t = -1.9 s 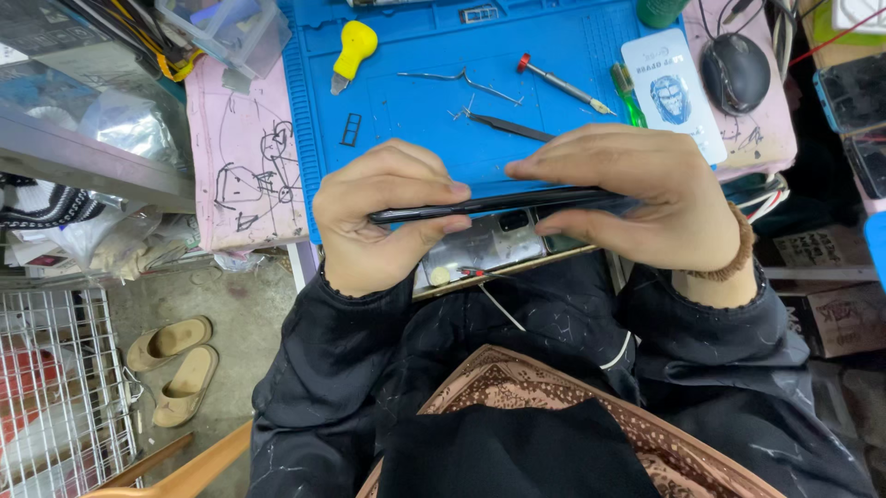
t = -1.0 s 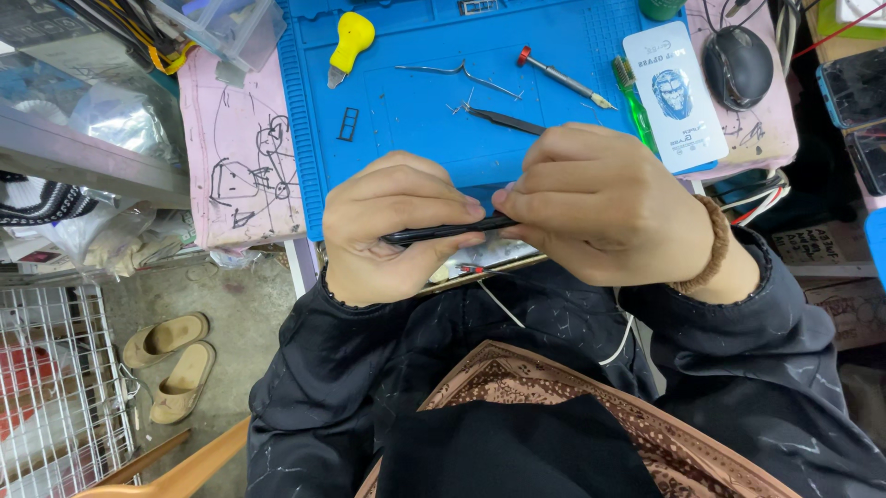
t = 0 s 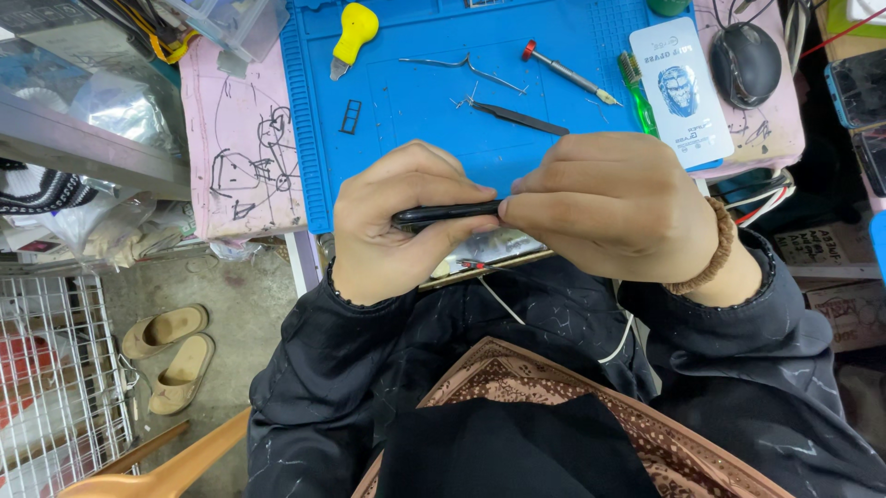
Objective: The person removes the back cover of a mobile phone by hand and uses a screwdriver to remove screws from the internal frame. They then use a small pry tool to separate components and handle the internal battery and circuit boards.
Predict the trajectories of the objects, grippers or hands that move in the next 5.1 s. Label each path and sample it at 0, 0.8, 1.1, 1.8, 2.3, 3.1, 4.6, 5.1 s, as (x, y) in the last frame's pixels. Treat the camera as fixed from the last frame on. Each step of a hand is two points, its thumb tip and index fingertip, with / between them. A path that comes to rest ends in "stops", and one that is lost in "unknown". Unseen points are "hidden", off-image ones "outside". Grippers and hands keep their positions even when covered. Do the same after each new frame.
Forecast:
black smartphone: (491, 209) (501, 201) (503, 194) (505, 219) (487, 209) (472, 198) (481, 195) (472, 202)
left hand: (488, 224)/(485, 195) (479, 222)/(456, 157) (458, 224)/(461, 182) (438, 266)/(458, 229) (460, 238)/(437, 208) (454, 195)/(443, 170) (449, 210)/(414, 183) (456, 225)/(410, 209)
right hand: (519, 227)/(510, 207) (540, 191)/(531, 166) (539, 202)/(531, 174) (515, 158)/(496, 153) (533, 215)/(524, 184) (481, 204)/(483, 194) (547, 238)/(533, 190) (536, 229)/(536, 201)

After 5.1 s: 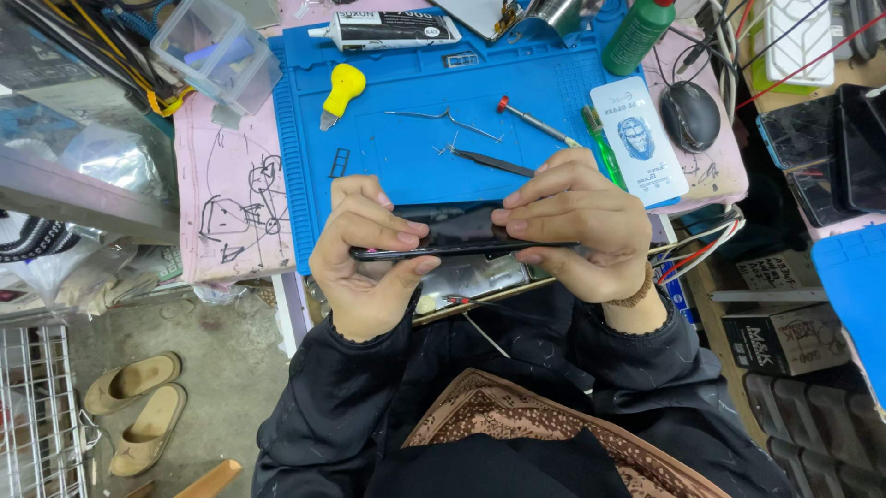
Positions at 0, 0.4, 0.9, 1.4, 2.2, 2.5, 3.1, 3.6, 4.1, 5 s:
black smartphone: (460, 235) (464, 240) (465, 238) (467, 246) (447, 203) (444, 211) (461, 213) (458, 168) (447, 170) (456, 177)
left hand: (445, 257)/(402, 243) (471, 269)/(424, 255) (479, 266)/(438, 252) (478, 272)/(440, 262) (449, 213)/(443, 199) (449, 218)/(442, 207) (454, 227)/(446, 206) (453, 216)/(449, 195) (435, 206)/(431, 189) (424, 199)/(398, 148)
right hand: (518, 259)/(517, 234) (488, 271)/(495, 242) (481, 264)/(482, 237) (473, 262)/(485, 249) (462, 213)/(458, 195) (462, 217)/(454, 202) (486, 218)/(476, 198) (491, 196)/(479, 192) (471, 211)/(488, 142) (490, 202)/(504, 171)

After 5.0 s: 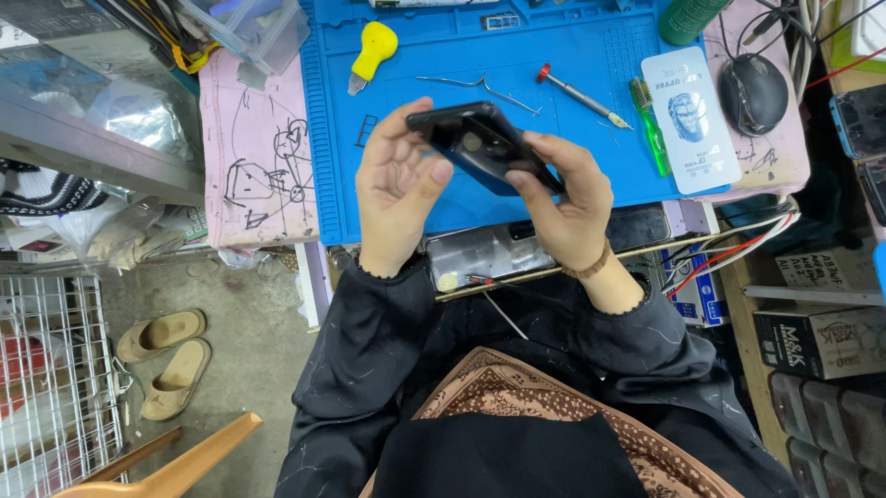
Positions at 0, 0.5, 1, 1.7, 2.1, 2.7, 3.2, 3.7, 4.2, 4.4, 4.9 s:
black smartphone: (482, 148) (459, 174) (458, 171) (482, 131) (501, 124) (473, 131) (455, 155) (465, 157) (462, 164) (462, 168) (468, 172)
left hand: (446, 170)/(421, 112) (453, 186)/(441, 155) (450, 174)/(437, 150) (446, 143)/(429, 101) (469, 157)/(476, 144) (456, 163)/(452, 153) (468, 176)/(418, 119) (471, 170)/(447, 144) (477, 177)/(455, 160) (479, 179)/(457, 163) (481, 183)/(456, 168)
right hand: (515, 176)/(535, 143) (508, 191)/(512, 182) (504, 196)/(506, 178) (516, 161)/(544, 115) (526, 131)/(530, 87) (474, 188)/(491, 96) (494, 187)/(474, 155) (498, 166)/(486, 149) (485, 169)/(480, 155) (488, 173)/(483, 161) (494, 183)/(493, 168)

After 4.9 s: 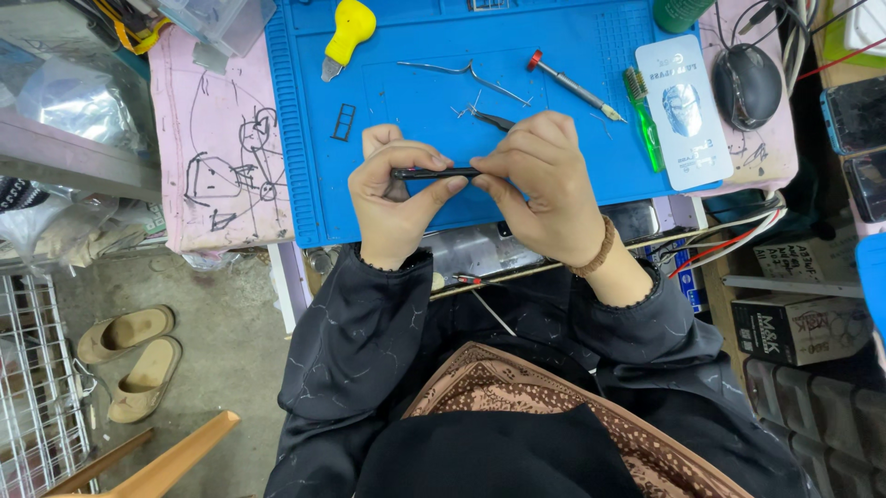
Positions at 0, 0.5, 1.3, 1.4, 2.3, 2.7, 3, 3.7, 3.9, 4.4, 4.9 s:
black smartphone: (451, 173) (476, 176) (469, 130) (468, 131) (471, 132) (510, 104) (531, 86) (484, 103) (483, 105) (483, 109) (492, 117)
small black SIM tray: (343, 122) (343, 122) (343, 122) (343, 122) (343, 122) (341, 116) (343, 121) (430, 104) stops
left hand: (465, 183)/(439, 168) (467, 188)/(439, 173) (407, 140)/(404, 95) (406, 140)/(403, 94) (414, 140)/(408, 92) (356, 123)/(341, 100) (355, 131)/(345, 119) (421, 104)/(425, 89) (417, 103)/(421, 89) (422, 106)/(421, 86) (426, 110)/(427, 94)
right hand: (480, 185)/(479, 169) (508, 187)/(506, 143) (507, 164)/(501, 137) (507, 167)/(498, 138) (480, 194)/(493, 94) (495, 170)/(542, 74) (510, 165)/(556, 64) (467, 168)/(513, 73) (469, 169)/(513, 76) (473, 172)/(508, 80) (483, 180)/(509, 89)

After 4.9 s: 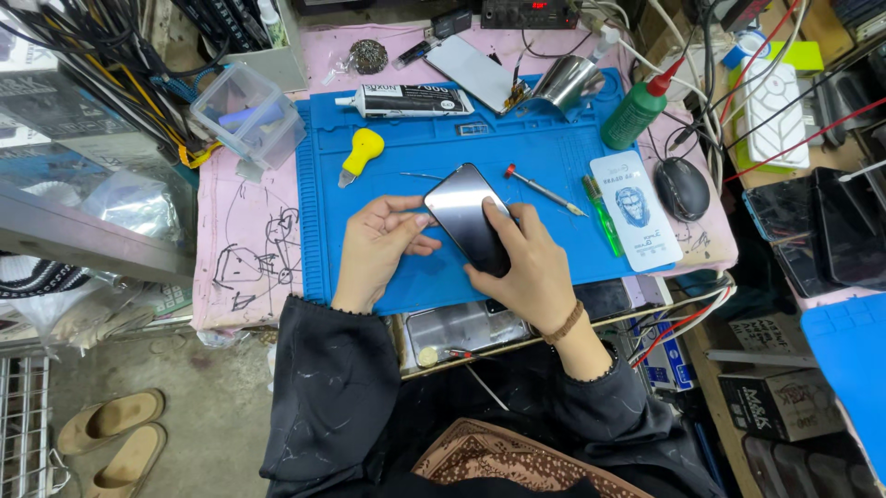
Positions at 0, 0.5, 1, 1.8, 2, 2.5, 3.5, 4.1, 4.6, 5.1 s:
black smartphone: (475, 221) (473, 213) (473, 214) (469, 214) (469, 214) (469, 215) (458, 217) (456, 222) (454, 223) (463, 235)
left hand: (423, 216)/(423, 203) (434, 227)/(427, 205) (413, 208)/(420, 225) (411, 207)/(425, 222) (412, 206)/(426, 221) (414, 206)/(426, 223) (470, 249)/(403, 171) (416, 209)/(416, 171) (414, 205)/(415, 171) (419, 216)/(431, 187)
right hand: (470, 270)/(487, 201) (462, 260)/(493, 192) (461, 259)/(491, 194) (455, 257)/(490, 193) (454, 257)/(490, 193) (451, 259)/(490, 196) (439, 262)/(482, 201) (440, 271)/(476, 205) (436, 271)/(476, 204) (483, 236)/(480, 198)

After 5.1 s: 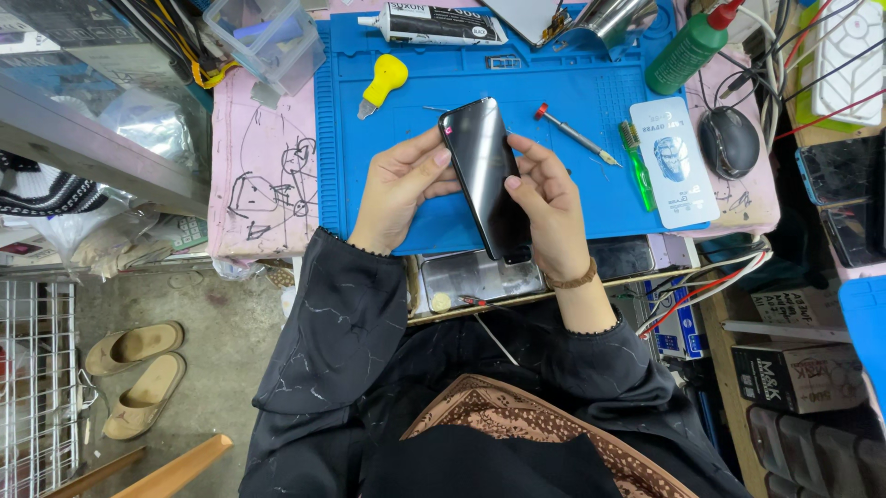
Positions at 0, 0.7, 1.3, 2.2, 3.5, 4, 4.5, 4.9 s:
black smartphone: (487, 178) (499, 182) (473, 146) (419, 117) (417, 147) (429, 148) (484, 178) (487, 175)
black tweezers: (559, 172) (559, 172) (559, 172) (522, 173) (531, 180) stops
left hand: (442, 153)/(457, 122) (458, 172)/(452, 141) (448, 169)/(442, 119) (430, 151)/(400, 93) (370, 124)/(382, 99) (386, 133)/(385, 100) (446, 196)/(418, 187) (459, 211)/(422, 195)
right hand: (509, 180)/(509, 139) (518, 172)/(506, 140) (562, 153)/(558, 127) (528, 180)/(525, 160) (604, 168)/(609, 169) (562, 172)/(567, 152) (544, 166)/(550, 157) (540, 166)/(550, 144)

